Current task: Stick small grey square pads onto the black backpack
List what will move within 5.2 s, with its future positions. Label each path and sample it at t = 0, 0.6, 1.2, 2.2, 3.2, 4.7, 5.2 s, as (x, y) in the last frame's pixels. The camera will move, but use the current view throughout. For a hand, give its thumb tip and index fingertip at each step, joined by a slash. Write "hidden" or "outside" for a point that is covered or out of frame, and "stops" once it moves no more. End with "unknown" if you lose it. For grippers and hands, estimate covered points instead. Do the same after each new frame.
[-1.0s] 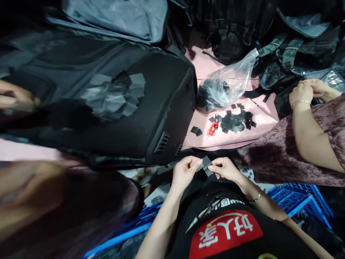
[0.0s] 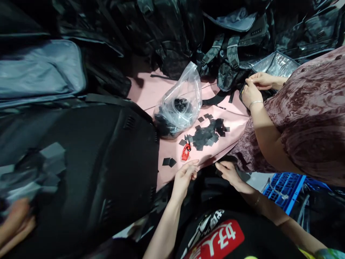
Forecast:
small grey square pad: (218, 170) (207, 181) (195, 194) (169, 209) (156, 221) hidden hidden
left hand: (196, 167)/(197, 163) (200, 190)/(201, 198) (190, 196)/(191, 197) (170, 215)/(171, 202) (153, 229)/(161, 229) unknown
right hand: (216, 164)/(223, 171) (204, 173)/(206, 181) (187, 190)/(185, 191) (165, 202)/(187, 206) (157, 227)/(152, 223) unknown

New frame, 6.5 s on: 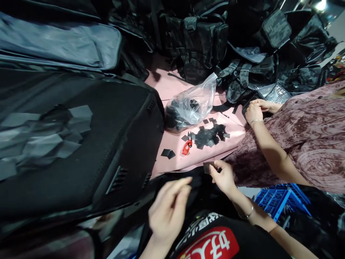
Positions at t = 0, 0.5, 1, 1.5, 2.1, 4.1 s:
small grey square pad: (207, 168) (199, 173) (203, 171) (200, 174) (204, 191) (208, 172)
right hand: (208, 165)/(212, 174) (199, 172)/(205, 182) (202, 166)/(205, 176) (202, 175)/(198, 177) (203, 181)/(204, 187) (211, 169)/(207, 171)

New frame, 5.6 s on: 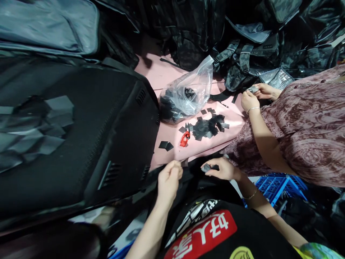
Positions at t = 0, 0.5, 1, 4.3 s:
small grey square pad: (206, 168) (212, 163) (209, 163) (197, 169)
right hand: (206, 173)/(201, 170) (210, 159)/(213, 167) (204, 159)/(209, 166) (196, 169)/(192, 171)

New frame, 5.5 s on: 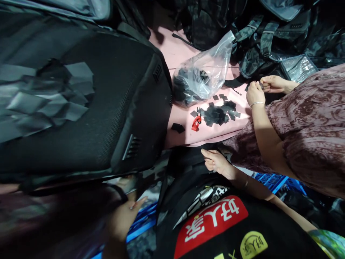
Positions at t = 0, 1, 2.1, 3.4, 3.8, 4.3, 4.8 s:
left hand: (149, 194)/(141, 205) (197, 168)/(199, 168) (201, 168)/(202, 170) (199, 164)/(200, 162) (201, 170)/(201, 172) (205, 163)/(201, 169) (203, 164)/(204, 164)
right hand: (201, 151)/(211, 160) (195, 161)/(204, 166) (204, 166)/(198, 165) (208, 162)/(205, 163) (210, 163)/(205, 164) (204, 159)/(203, 161) (212, 143)/(211, 148)

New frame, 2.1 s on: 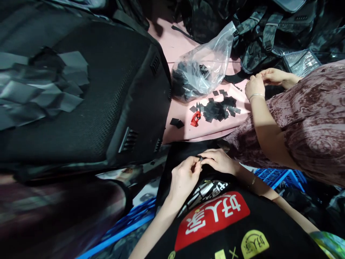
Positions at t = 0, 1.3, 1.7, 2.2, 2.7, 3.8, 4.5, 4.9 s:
small grey square pad: (201, 160) (200, 155) (203, 161) (202, 161) (201, 162) (204, 144) hidden hidden
left hand: (198, 163)/(200, 165) (197, 159)/(198, 157) (199, 165)/(198, 167) (202, 158)/(199, 164) (200, 159)/(201, 159) (204, 141)/(199, 145) (171, 149)/(168, 156) (186, 154)/(186, 156)
right hand: (202, 161)/(195, 160) (206, 158)/(203, 158) (207, 159)/(203, 160) (201, 154)/(201, 156) (210, 138)/(209, 143) (207, 144)/(209, 149) (219, 104)/(218, 107) (220, 131)/(218, 129)

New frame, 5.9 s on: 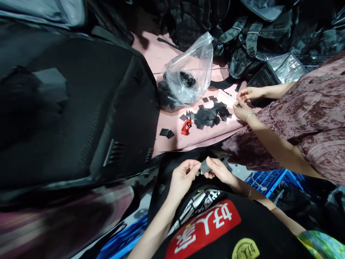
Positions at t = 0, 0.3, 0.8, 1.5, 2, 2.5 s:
dark grey square pad: (205, 167) (198, 163) (186, 161) (190, 158) (179, 156) (190, 153)
small grey square pad: hidden hidden (204, 159) (199, 168) hidden hidden
left hand: (201, 165)/(200, 167) (196, 164)/(196, 168) (186, 164)/(180, 173) (185, 160)/(185, 161) (176, 160)/(173, 165) (193, 160)/(191, 163)
right hand: (207, 158)/(203, 171) (199, 165)/(193, 159) (204, 156)/(198, 151) (193, 168)/(189, 151) (205, 115)/(208, 106) (188, 152)/(182, 150)

